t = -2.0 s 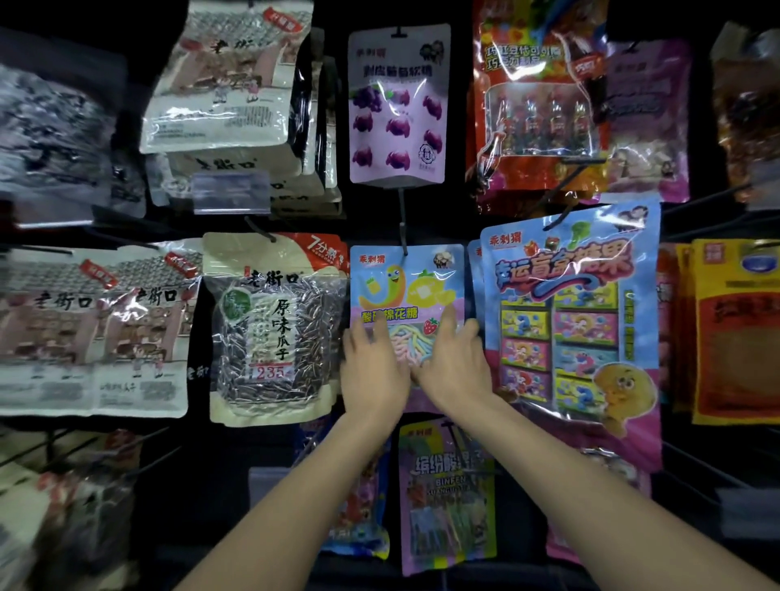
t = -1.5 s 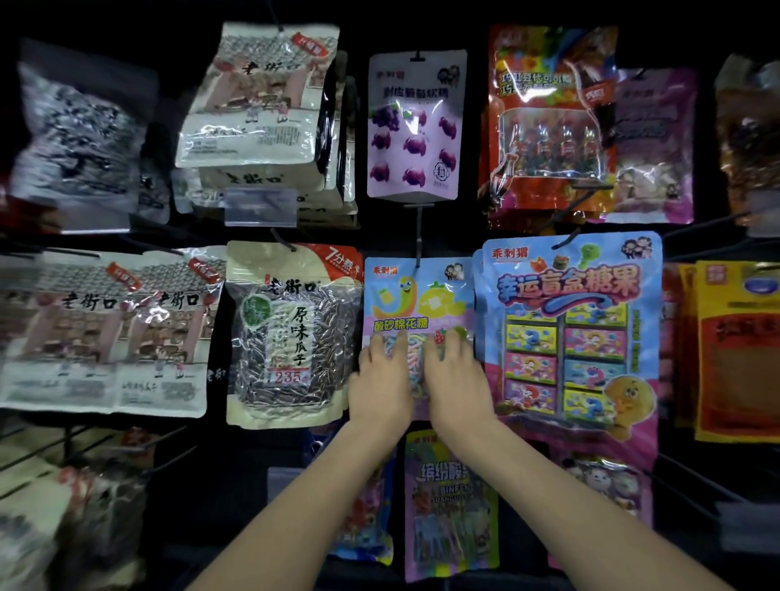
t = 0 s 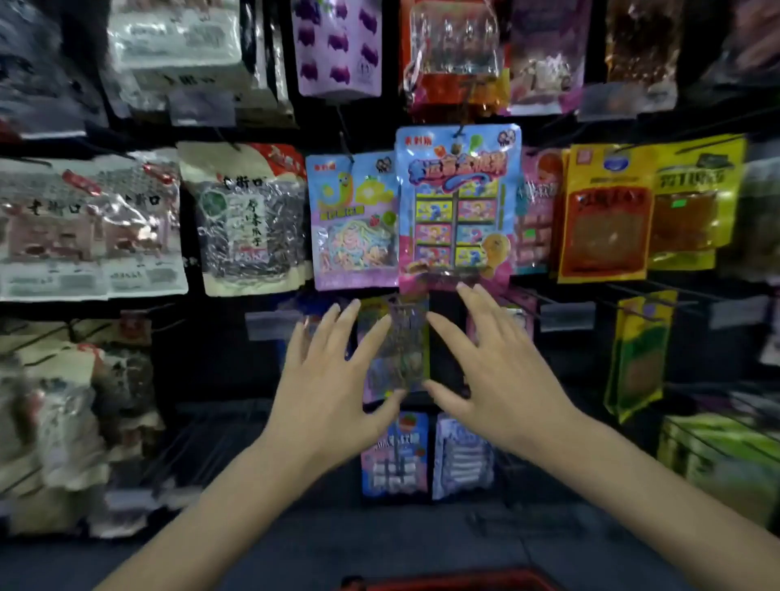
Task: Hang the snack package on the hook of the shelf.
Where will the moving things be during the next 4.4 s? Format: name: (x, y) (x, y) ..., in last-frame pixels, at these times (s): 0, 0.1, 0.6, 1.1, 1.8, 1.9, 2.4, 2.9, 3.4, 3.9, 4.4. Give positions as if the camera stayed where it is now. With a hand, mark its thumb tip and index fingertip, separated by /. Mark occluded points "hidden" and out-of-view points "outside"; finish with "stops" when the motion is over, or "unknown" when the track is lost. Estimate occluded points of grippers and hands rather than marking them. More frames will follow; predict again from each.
blue and pink marshmallow packet: hidden outside outside outside outside outside outside outside (434, 509) (384, 399) (351, 273)
left hand: (404, 390)/(387, 313) (424, 443)/(405, 357) outside outside outside outside outside outside (425, 563)/(414, 541) (367, 453)/(349, 414) (332, 298)/(295, 250)
right hand: (422, 382)/(429, 306) (447, 439)/(455, 351) outside/(507, 590) outside outside outside outside outside (474, 563)/(476, 538) (423, 436)/(436, 403) (367, 289)/(428, 222)

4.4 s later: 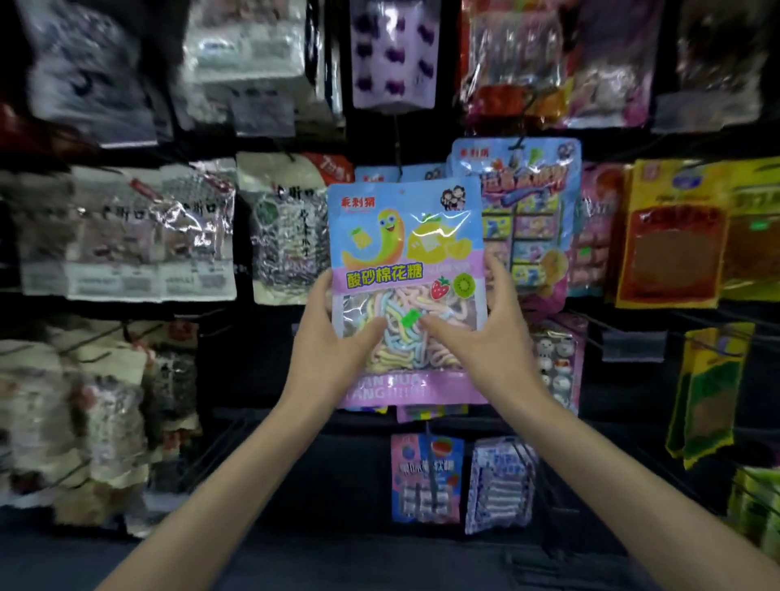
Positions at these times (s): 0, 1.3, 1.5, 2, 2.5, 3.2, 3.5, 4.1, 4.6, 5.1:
blue and pink marshmallow packet: (408, 292) (401, 251) (398, 248) (403, 248) (403, 248) (399, 246) stops
left hand: (385, 318)/(352, 267) (375, 243)/(359, 214) (371, 243)/(344, 207) (386, 248)/(363, 223) (395, 253)/(361, 219) (392, 275)/(393, 235) (379, 287)/(386, 250) (419, 357)/(412, 303) outside/(467, 533) outside
right hand: (424, 310)/(491, 243) (407, 249)/(451, 197) (405, 244)/(452, 203) (406, 248)/(442, 220) (410, 252)/(433, 218) (427, 270)/(420, 252) (426, 293)/(413, 277) (442, 348)/(446, 299) outside/(517, 543) outside

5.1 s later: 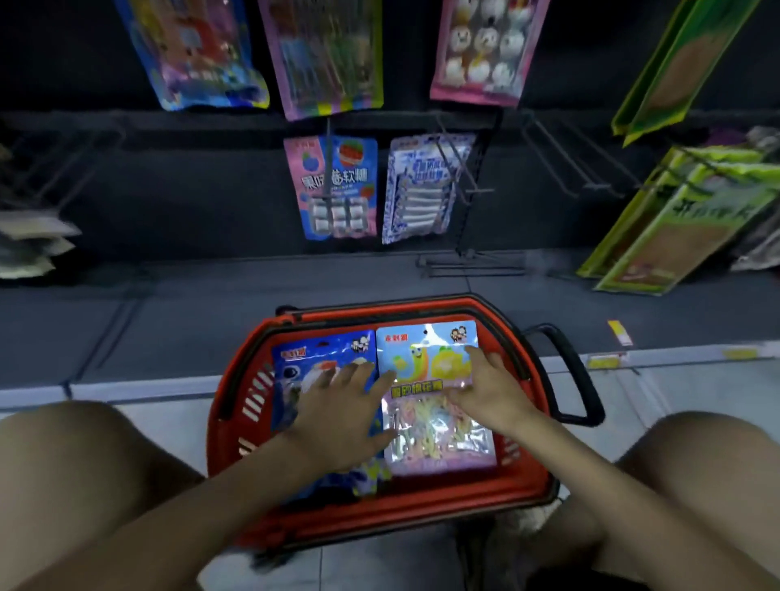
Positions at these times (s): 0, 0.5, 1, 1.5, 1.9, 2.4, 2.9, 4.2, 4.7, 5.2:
blue and pink marshmallow packet: (433, 397) (432, 393) (431, 380) (414, 324) (386, 288) (273, 72) hidden hidden hidden hidden
left hand: (396, 430)/(392, 366) (382, 419)/(378, 388) (406, 398)/(387, 362) (391, 352)/(387, 347) (354, 304)/(352, 294) (278, 162)/(221, 105) unknown
right hand: (448, 395)/(459, 359) (448, 398)/(464, 388) (444, 389)/(450, 368) (447, 335)/(443, 325) (425, 319)/(441, 281) (356, 132)/(405, 43) unknown

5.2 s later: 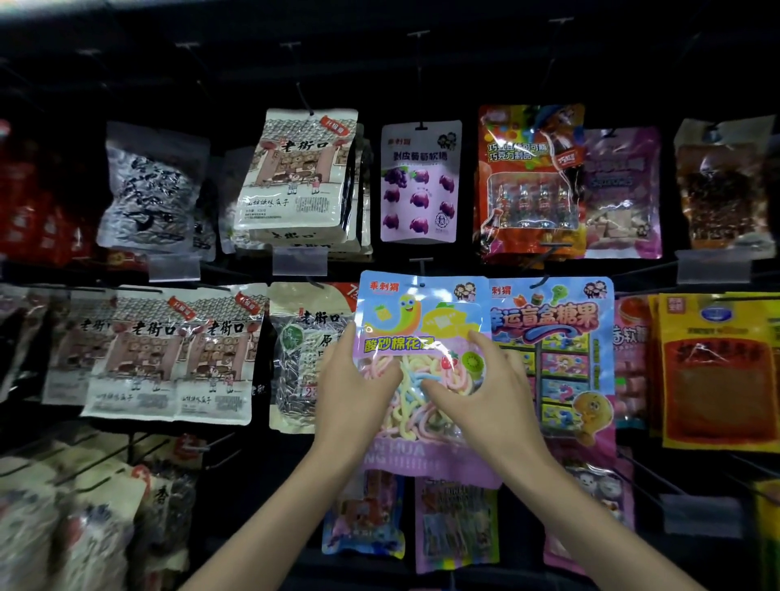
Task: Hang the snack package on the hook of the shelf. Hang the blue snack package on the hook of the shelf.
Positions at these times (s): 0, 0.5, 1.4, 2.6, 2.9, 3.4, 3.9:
left hand: (399, 358)/(388, 316) (405, 360)/(400, 336) (425, 375)/(378, 330) (432, 396)/(409, 339) (421, 403)/(406, 346) (433, 467)/(415, 404) outside
right hand: (425, 378)/(473, 323) (427, 375)/(469, 327) (443, 391)/(458, 333) (444, 392)/(439, 334) (444, 401)/(434, 341) (452, 451)/(462, 381) outside

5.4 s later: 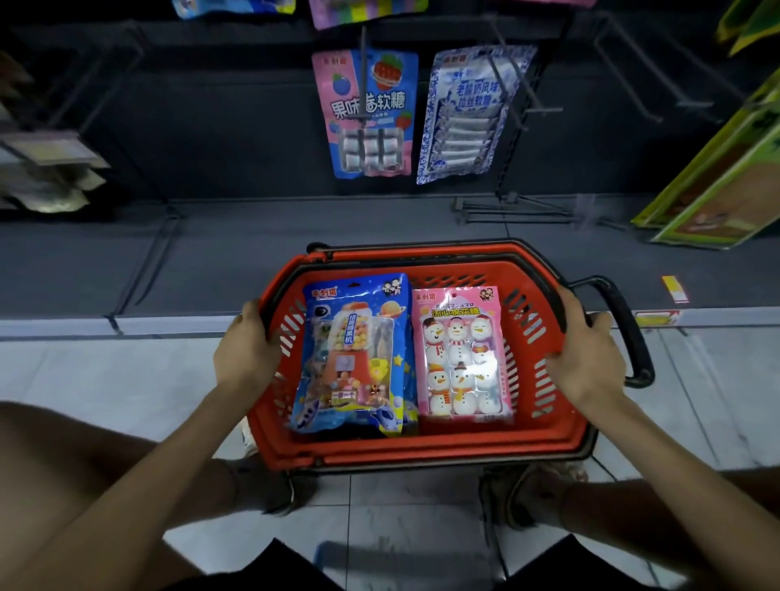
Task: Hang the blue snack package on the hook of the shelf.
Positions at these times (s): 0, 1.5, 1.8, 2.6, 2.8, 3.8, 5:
dark blue candy machine packet: (353, 355) (342, 354) (342, 347) (227, 191) (180, 119) outside outside
left hand: (277, 328)/(260, 310) (338, 344)/(320, 330) (331, 325)/(315, 325) (206, 205)/(190, 190) (133, 118)/(109, 97) outside outside
right hand: (556, 355)/(563, 288) (367, 372)/(384, 360) (366, 346)/(376, 332) (261, 203)/(276, 173) (224, 139)/(239, 110) outside outside

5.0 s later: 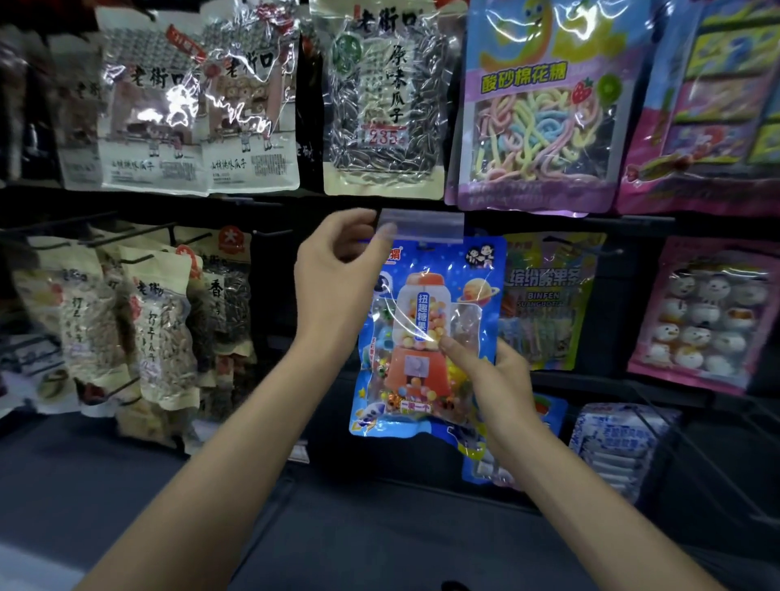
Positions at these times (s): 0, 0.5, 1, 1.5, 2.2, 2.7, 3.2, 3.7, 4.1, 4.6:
dark blue candy machine packet: (424, 341) (429, 319) (430, 303) (430, 298) (432, 299) (432, 322) stops
left hand: (387, 225)/(378, 219) (394, 322)/(372, 304) (406, 323)/(390, 300) (413, 330)/(407, 310) (421, 352)/(406, 318) (492, 420)/(473, 353) outside outside outside outside
right hand: (446, 336)/(450, 326) (446, 316)/(459, 309) (446, 300)/(457, 300) (450, 299)/(473, 296) (473, 340)/(499, 315) (502, 394)/(523, 335) outside outside outside outside

